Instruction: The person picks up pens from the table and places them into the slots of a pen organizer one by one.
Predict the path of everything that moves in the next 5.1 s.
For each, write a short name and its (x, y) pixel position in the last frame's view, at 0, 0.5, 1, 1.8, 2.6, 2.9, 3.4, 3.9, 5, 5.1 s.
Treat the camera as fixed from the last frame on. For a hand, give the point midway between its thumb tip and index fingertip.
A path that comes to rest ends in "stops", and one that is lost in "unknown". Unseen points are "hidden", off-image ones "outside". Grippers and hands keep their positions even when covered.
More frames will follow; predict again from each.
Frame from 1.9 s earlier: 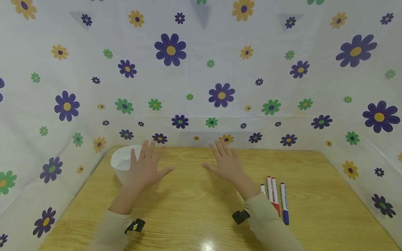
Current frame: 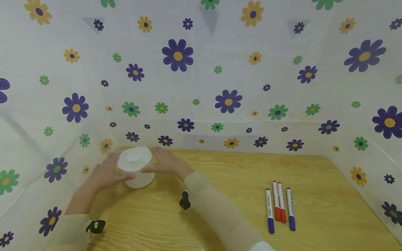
white round pen organizer: (137, 167) (139, 170) (146, 170) (159, 168) (171, 167) (177, 167) (188, 169) (196, 171) (217, 181) (218, 182)
left hand: (133, 162) (135, 164) (142, 164) (156, 163) (168, 162) (174, 161) (183, 163) (192, 165) (210, 174) (211, 175)
right hand: (147, 159) (146, 160) (153, 160) (168, 159) (179, 158) (186, 158) (195, 160) (205, 163) (226, 174) (227, 175)

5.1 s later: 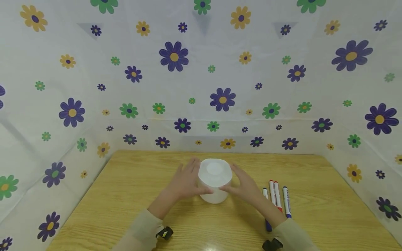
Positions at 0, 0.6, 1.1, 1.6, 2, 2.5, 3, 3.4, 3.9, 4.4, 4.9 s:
white round pen organizer: (215, 181) (222, 187) stops
blue-capped white marker: (287, 205) (287, 205) (287, 205) (287, 205) (287, 205) (287, 205) (289, 207) (293, 208) (291, 194) (275, 175) (260, 160)
right hand: (223, 174) (231, 180) (231, 178) (250, 180) (269, 180) (281, 185) (285, 192) (285, 195) (284, 182) (272, 164) (259, 152)

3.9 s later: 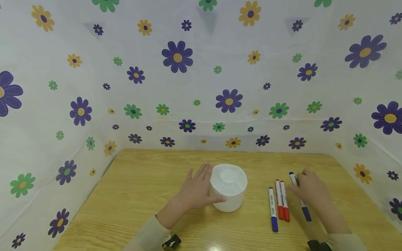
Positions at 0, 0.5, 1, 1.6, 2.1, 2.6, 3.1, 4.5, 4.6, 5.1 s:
blue-capped white marker: (300, 197) (284, 177) (268, 162) (245, 152) (239, 160) (242, 166) (238, 169) stops
red-capped white marker: (285, 201) (285, 201) (285, 201) (285, 201) (285, 201) (285, 201) (285, 201) (285, 201) (285, 201) (300, 217)
right hand: (293, 184) (281, 166) (268, 154) (247, 146) (242, 156) (246, 163) (255, 168) (285, 187) (285, 188) (286, 191)

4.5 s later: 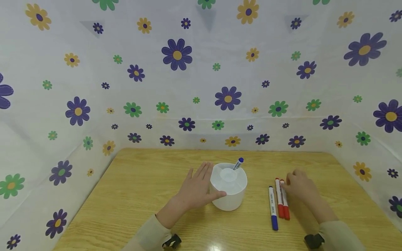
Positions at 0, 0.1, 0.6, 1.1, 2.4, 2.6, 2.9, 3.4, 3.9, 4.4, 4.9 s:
red-capped white marker: (285, 200) (285, 200) (294, 204) (295, 201) (273, 168) (268, 167) (258, 168) (251, 176) (241, 183) stops
right hand: (284, 184) (284, 186) (285, 189) (283, 185) (276, 158) (273, 157) (263, 160) (256, 170) (257, 175) (267, 172) (274, 176)

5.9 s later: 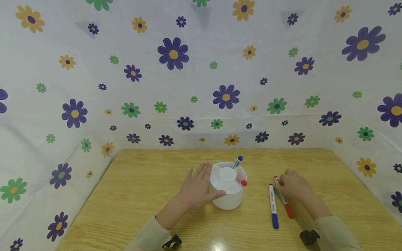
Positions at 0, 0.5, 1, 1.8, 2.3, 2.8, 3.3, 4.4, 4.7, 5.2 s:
red-capped white marker: (284, 198) (286, 205) (285, 198) (266, 174) (265, 170) (255, 169) (243, 170) (233, 185) stops
right hand: (278, 186) (278, 187) (275, 180) (268, 165) (267, 161) (260, 160) (246, 163) (257, 167) (265, 167) (268, 178)

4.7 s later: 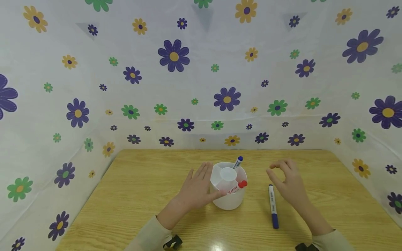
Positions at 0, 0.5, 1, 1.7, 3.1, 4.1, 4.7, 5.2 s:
blue-capped white marker: (273, 206) (273, 206) (273, 206) (284, 210) (267, 178) (240, 158) (220, 160) (214, 160)
right hand: (268, 169) (271, 181) (272, 189) (273, 194) (265, 169) (248, 152) (230, 159) (227, 164)

